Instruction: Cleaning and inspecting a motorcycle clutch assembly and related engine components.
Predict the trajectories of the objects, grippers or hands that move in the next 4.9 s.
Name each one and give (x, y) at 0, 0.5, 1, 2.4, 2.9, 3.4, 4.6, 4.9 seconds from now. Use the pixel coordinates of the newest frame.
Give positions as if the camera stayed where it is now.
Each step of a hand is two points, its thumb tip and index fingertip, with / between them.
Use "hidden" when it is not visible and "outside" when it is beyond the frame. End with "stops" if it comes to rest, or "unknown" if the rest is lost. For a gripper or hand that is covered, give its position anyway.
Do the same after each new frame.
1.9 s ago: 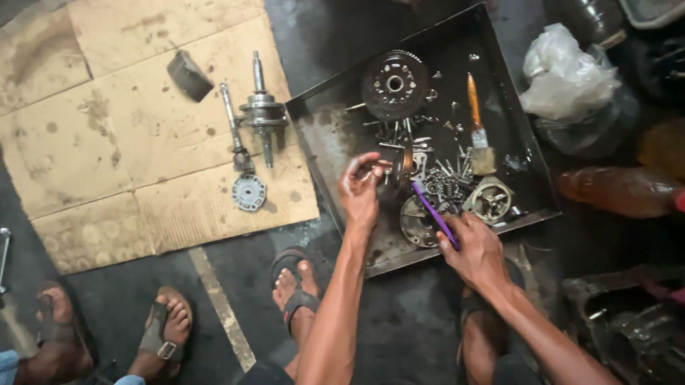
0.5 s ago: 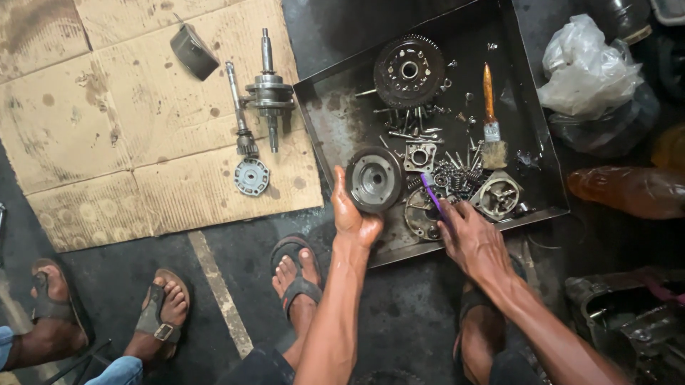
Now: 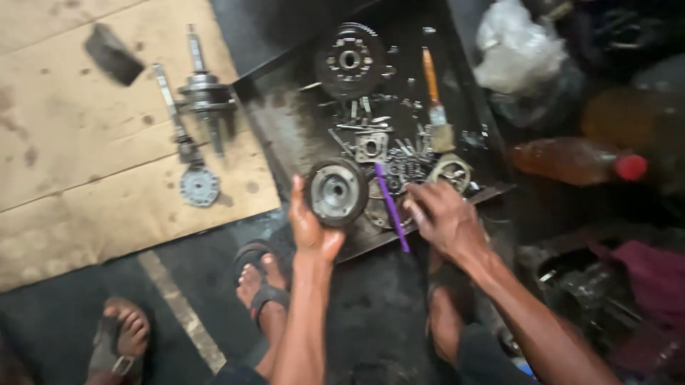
right hand: (415, 202)/(417, 185) (490, 205)/(504, 193) (537, 196)/(522, 203) unknown

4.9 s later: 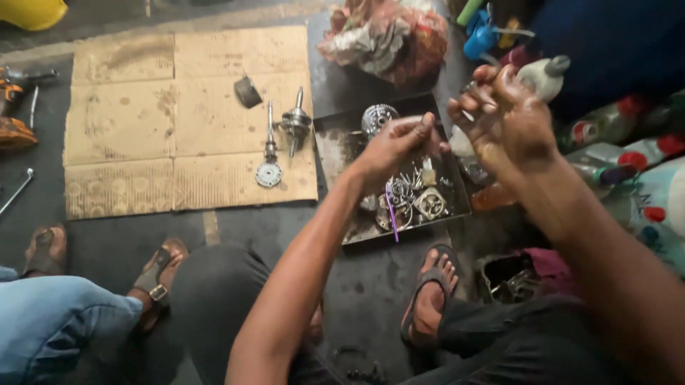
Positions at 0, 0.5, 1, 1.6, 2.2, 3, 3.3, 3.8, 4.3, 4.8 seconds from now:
round metal clutch drum: hidden (356, 208) (356, 210) (383, 201) (389, 179) (391, 173) (390, 177) (392, 187) (396, 202) (401, 201)
thin metal piston ring scraper: (468, 114) (429, 151) (424, 169) (404, 182) (398, 166) (402, 159) (404, 162) (399, 166) (395, 175) hidden
left hand: (425, 114)/(432, 138) (357, 207)/(338, 208) (354, 209)/(348, 205) (348, 181)/(369, 169) (360, 155)/(375, 162) (355, 149)/(379, 152) (357, 152)/(378, 156) (358, 150)/(391, 158) (364, 151)/(404, 170) (371, 156)/(406, 169)
right hand: (509, 71)/(479, 77) (451, 140)/(438, 147) (436, 166)/(437, 165) (416, 176)/(414, 169) (413, 163)/(408, 157) (413, 154)/(419, 150) (412, 154)/(417, 148) (408, 160)/(415, 154) (406, 171)/(409, 162) (408, 169)/(406, 160)

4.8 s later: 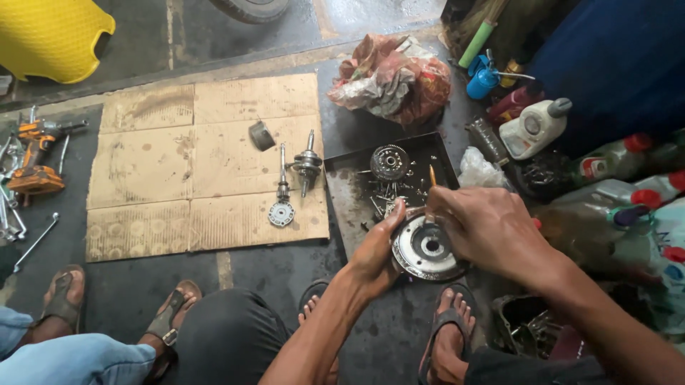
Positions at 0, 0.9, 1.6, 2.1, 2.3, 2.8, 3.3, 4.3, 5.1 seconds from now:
round metal clutch drum: (430, 245) (414, 235) (411, 232) (410, 218) (403, 206) (400, 198) (400, 205) (415, 214) (414, 226)
left hand: (399, 201)/(433, 213) (389, 197)/(414, 201) (386, 195)/(411, 197) (382, 191)/(395, 206) (376, 187)/(381, 187) (375, 188)/(364, 179) (381, 186)/(379, 186) (392, 190)/(392, 194) (388, 199)/(381, 195)
right hand: (439, 216)/(437, 207) (430, 237)/(410, 228) (437, 246)/(412, 237) (443, 234)/(421, 221) (437, 228)/(418, 209) (434, 213)/(428, 192) (444, 217)/(432, 193) (453, 214)/(443, 192) (446, 211)/(436, 193)

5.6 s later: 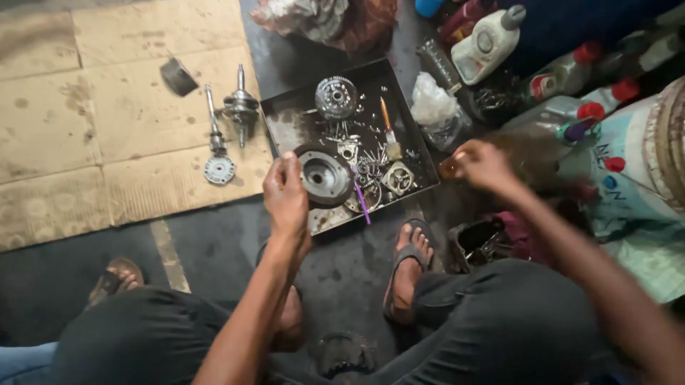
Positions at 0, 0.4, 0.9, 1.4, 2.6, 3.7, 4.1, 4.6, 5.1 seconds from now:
round metal clutch drum: (321, 178) (320, 174) (322, 179) (318, 188) (331, 177) (331, 186) (331, 183) (337, 189) (336, 186)
purple toothbrush: (361, 198) (361, 198) (361, 198) (348, 179) (356, 174) (343, 183) (376, 135) (350, 183) (349, 184)
left hand: (288, 155)/(302, 168) (296, 156)/(305, 166) (294, 170)/(308, 163) (295, 178)/(309, 172) (315, 171)/(319, 166) (316, 169)/(320, 178) (328, 177)/(319, 174) (327, 165)/(322, 170) (329, 164)/(323, 168)
right hand: (458, 154)/(455, 154) (421, 177)/(423, 175) (426, 196)/(428, 189) (358, 193)/(356, 177) (378, 193)/(364, 173) (374, 201)/(352, 175) (389, 158)/(382, 137) (370, 197)/(358, 179) (374, 206)/(354, 178)

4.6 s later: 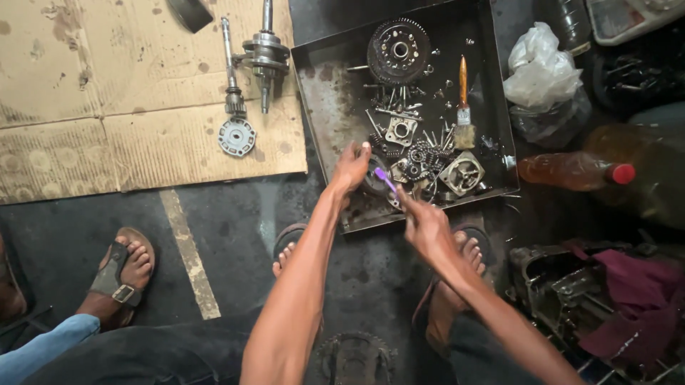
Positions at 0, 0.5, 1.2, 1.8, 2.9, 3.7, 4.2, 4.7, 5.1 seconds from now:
round metal clutch drum: (374, 174) (373, 172) (365, 168) (361, 168) (362, 171) (365, 177) (366, 178) stops
purple toothbrush: (390, 184) (389, 185) (427, 138) (390, 178) (439, 127) (382, 182) (382, 184) (431, 135) (403, 175)
left hand: (366, 143)/(359, 144) (369, 143)/(361, 143) (372, 175)/(342, 172) (361, 171)/(347, 156) (361, 171)/(341, 169) (352, 158)/(345, 153) (356, 156)/(347, 150) (362, 173)/(341, 171) (361, 168)/(349, 157)
right hand: (411, 214)/(400, 187) (414, 225)/(395, 186) (441, 176)/(430, 141) (420, 207)/(406, 176) (451, 169)/(445, 135) (411, 225)/(390, 184) (413, 216)/(389, 183) (447, 177)/(434, 141) (424, 199)/(415, 174)

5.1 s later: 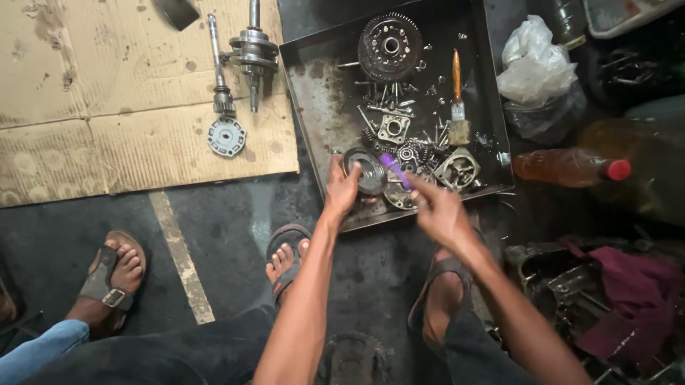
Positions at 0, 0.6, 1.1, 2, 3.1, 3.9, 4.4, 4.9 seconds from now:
round metal clutch drum: (365, 171) (364, 168) (367, 175) (367, 171) (368, 173) (396, 191) (404, 217) (400, 237)
purple toothbrush: (398, 172) (379, 181) (395, 160) (432, 115) (432, 115) (432, 115) hidden hidden
small dark scouring pad: hidden hidden hidden (462, 145) (374, 169) (404, 179) (388, 308) (404, 289)
left hand: (356, 165)/(344, 154) (348, 150)/(348, 153) (354, 152)/(348, 151) (351, 151)/(355, 152) (346, 150)/(360, 160) (341, 147)/(385, 143) (336, 194)/(389, 199) (358, 194)/(408, 209)
right hand: (419, 195)/(409, 169) (404, 220)/(387, 178) (421, 201)/(404, 167) (462, 149)/(460, 133) (379, 163)/(379, 155) (394, 192)/(399, 159) (377, 308)/(368, 291) (396, 290)/(402, 266)

